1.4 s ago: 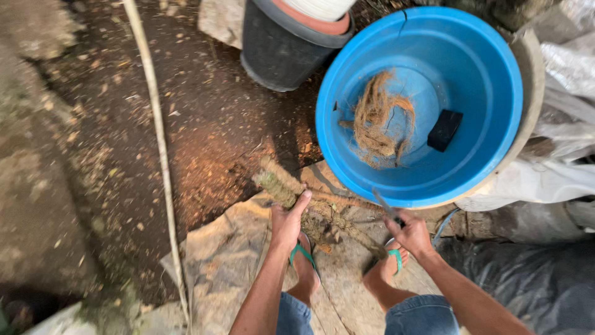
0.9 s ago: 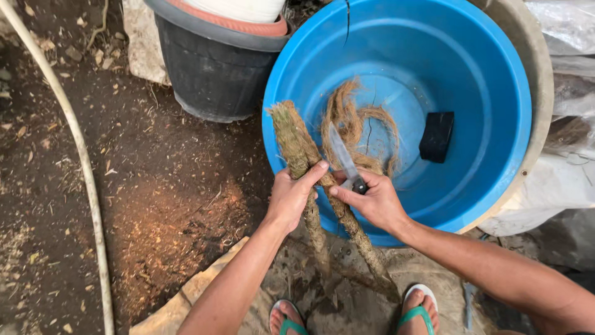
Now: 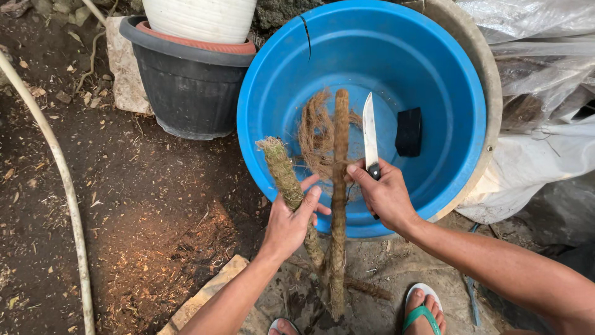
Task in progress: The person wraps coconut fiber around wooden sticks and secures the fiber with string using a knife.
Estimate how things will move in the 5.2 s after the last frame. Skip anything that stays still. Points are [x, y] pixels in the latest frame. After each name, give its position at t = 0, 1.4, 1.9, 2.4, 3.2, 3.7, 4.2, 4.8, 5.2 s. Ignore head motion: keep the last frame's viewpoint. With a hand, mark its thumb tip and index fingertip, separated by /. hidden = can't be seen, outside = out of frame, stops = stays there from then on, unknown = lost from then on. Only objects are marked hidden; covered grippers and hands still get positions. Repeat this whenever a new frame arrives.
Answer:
black-handled knife: [371, 144] [568, 142] [496, 136] [481, 133] [463, 199] [438, 200] [403, 186] [353, 166] [344, 177]
greenish fiber-wrapped stick: [297, 203] [318, 217] [306, 206] [283, 196] [267, 191] [273, 199] [292, 198] [306, 192] [303, 189]
brown fiber-wrapped stick with a pale end: [339, 200] [338, 242] stops
thin brown fiber strand: hidden [462, 176] [418, 167] [404, 162] [402, 204] [389, 205] hidden hidden hidden
left hand: [320, 186]/[316, 172] [341, 229]/[334, 206] [342, 209]/[331, 179] [301, 191]/[301, 194] [289, 156]/[290, 160] [292, 154]/[297, 162] [313, 164]/[318, 174] [315, 166]/[321, 147] [312, 163]/[308, 141]
right hand: [352, 167]/[353, 176] [514, 168]/[514, 170] [465, 162]/[465, 166] [446, 159]/[450, 162] [428, 225]/[429, 225] [413, 224]/[413, 229] [415, 204]/[418, 173] [368, 195]/[365, 169] [348, 206]/[348, 173]

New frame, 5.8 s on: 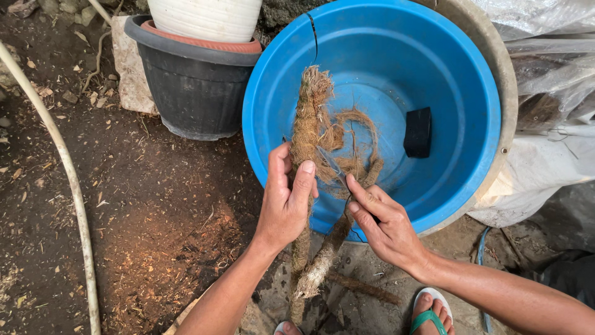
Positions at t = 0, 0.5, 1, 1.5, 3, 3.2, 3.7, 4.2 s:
black-handled knife: [342, 177] [332, 176] [327, 168] [325, 162] [306, 130] [311, 129] [313, 134] [323, 140]
greenish fiber-wrapped stick: [303, 191] [307, 185] [306, 175] [304, 173] [273, 178] [283, 176] [292, 175] [290, 183]
left hand: [309, 165]/[305, 145] [317, 159]/[300, 139] [309, 151]/[297, 129] [310, 142]/[296, 127] [278, 126]/[271, 116] [284, 125]/[283, 118] [284, 123]/[299, 125] [297, 131]/[311, 133]
right hand: [351, 210]/[349, 178] [330, 216]/[338, 179] [327, 204]/[332, 173] [323, 184]/[326, 158] [314, 162]/[311, 138] [315, 170]/[317, 142] [312, 178]/[320, 146] [323, 171]/[328, 143]

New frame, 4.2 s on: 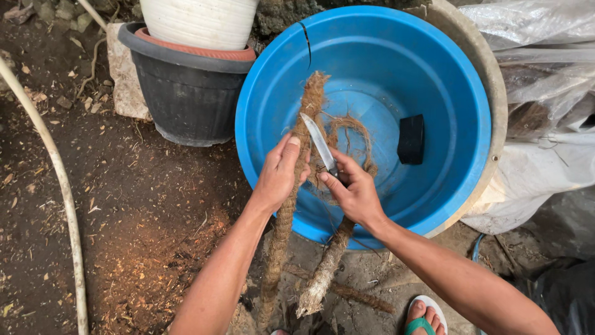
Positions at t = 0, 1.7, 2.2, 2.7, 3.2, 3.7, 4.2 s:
black-handled knife: [322, 149] [435, 161] [443, 212] [447, 242] [451, 262] stops
greenish fiber-wrapped stick: [289, 191] [253, 197] [261, 201] [233, 202] [252, 197] [263, 196] [252, 198]
thin pale string: hidden [389, 192] [397, 193] [409, 195] [409, 195] hidden hidden
left hand: [296, 139]/[310, 140] [259, 144]/[265, 144] [300, 176]/[295, 152] [290, 182]/[291, 156] [300, 183]/[299, 155] [309, 182]/[309, 153] [308, 181]/[309, 158]
right hand: [322, 178]/[327, 150] [421, 190]/[420, 195] unknown

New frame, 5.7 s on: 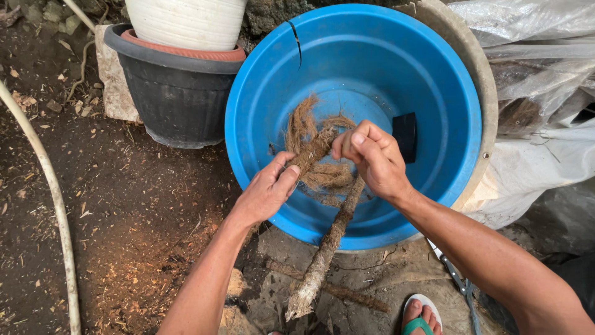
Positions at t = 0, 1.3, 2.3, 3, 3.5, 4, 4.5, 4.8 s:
greenish fiber-wrapped stick: [270, 195] [251, 216] [247, 218] [258, 202] [261, 203] [262, 204] [262, 210] [258, 210]
left hand: [298, 168]/[299, 162] [300, 167]/[288, 146] [309, 196]/[306, 175] [281, 170]/[275, 156] [290, 168]/[281, 150] [287, 166]/[283, 154] [298, 171]/[286, 151] [299, 175]/[286, 151]
right hand: [354, 135]/[355, 152] [334, 152]/[334, 150] [362, 114]/[364, 116] [353, 152]/[345, 129] [322, 168]/[319, 165] [325, 168]/[326, 149] [318, 162]/[320, 157] [325, 156]/[327, 157]

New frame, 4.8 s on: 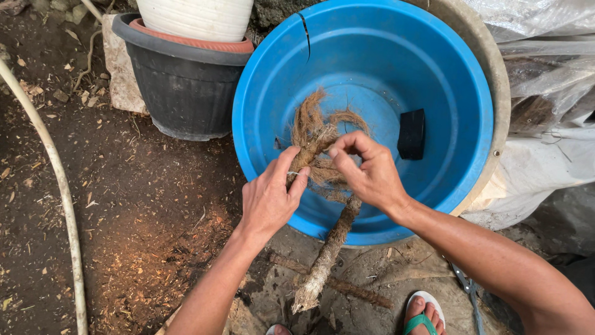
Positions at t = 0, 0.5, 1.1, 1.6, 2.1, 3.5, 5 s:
greenish fiber-wrapped stick: [265, 205] [264, 205] [250, 212] [244, 209] [255, 205] [221, 212] [202, 211]
thin pale string: hidden hidden hidden hidden [333, 140] [343, 146] [384, 127]
left hand: [306, 170]/[295, 146] [304, 174]/[296, 150] [292, 167]/[278, 146] [295, 169]/[282, 147] [289, 165]/[282, 153] [268, 165]/[251, 147] [271, 169]/[259, 149]
right hand: [334, 152]/[336, 153] [361, 119]/[362, 122] [351, 157]/[341, 139] [335, 148]/[331, 145] [341, 144]/[338, 136] [368, 152]/[362, 146] [430, 103]/[438, 127]

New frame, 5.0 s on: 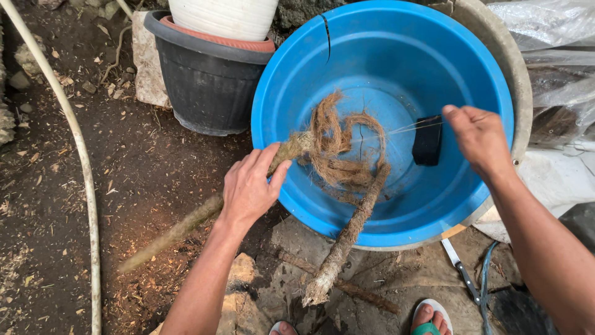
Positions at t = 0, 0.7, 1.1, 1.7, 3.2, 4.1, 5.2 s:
greenish fiber-wrapped stick: [218, 202] [237, 174] [239, 185] [255, 187] [226, 196] [237, 180] [306, 203]
thin pale string: [400, 130] [411, 134] [410, 198] hidden hidden [439, 83] [391, 50]
left hand: [286, 165]/[276, 146] [287, 174]/[281, 149] [291, 158]/[277, 132] [288, 151]/[285, 135] [264, 158]/[259, 136] [265, 152]/[263, 132] [350, 239]/[383, 228]
right hand: [447, 110]/[453, 134] [459, 115]/[469, 133] [414, 124]/[424, 101] [328, 167]/[321, 162] [469, 192]/[481, 174] [457, 63]/[449, 87] outside/[455, 25]

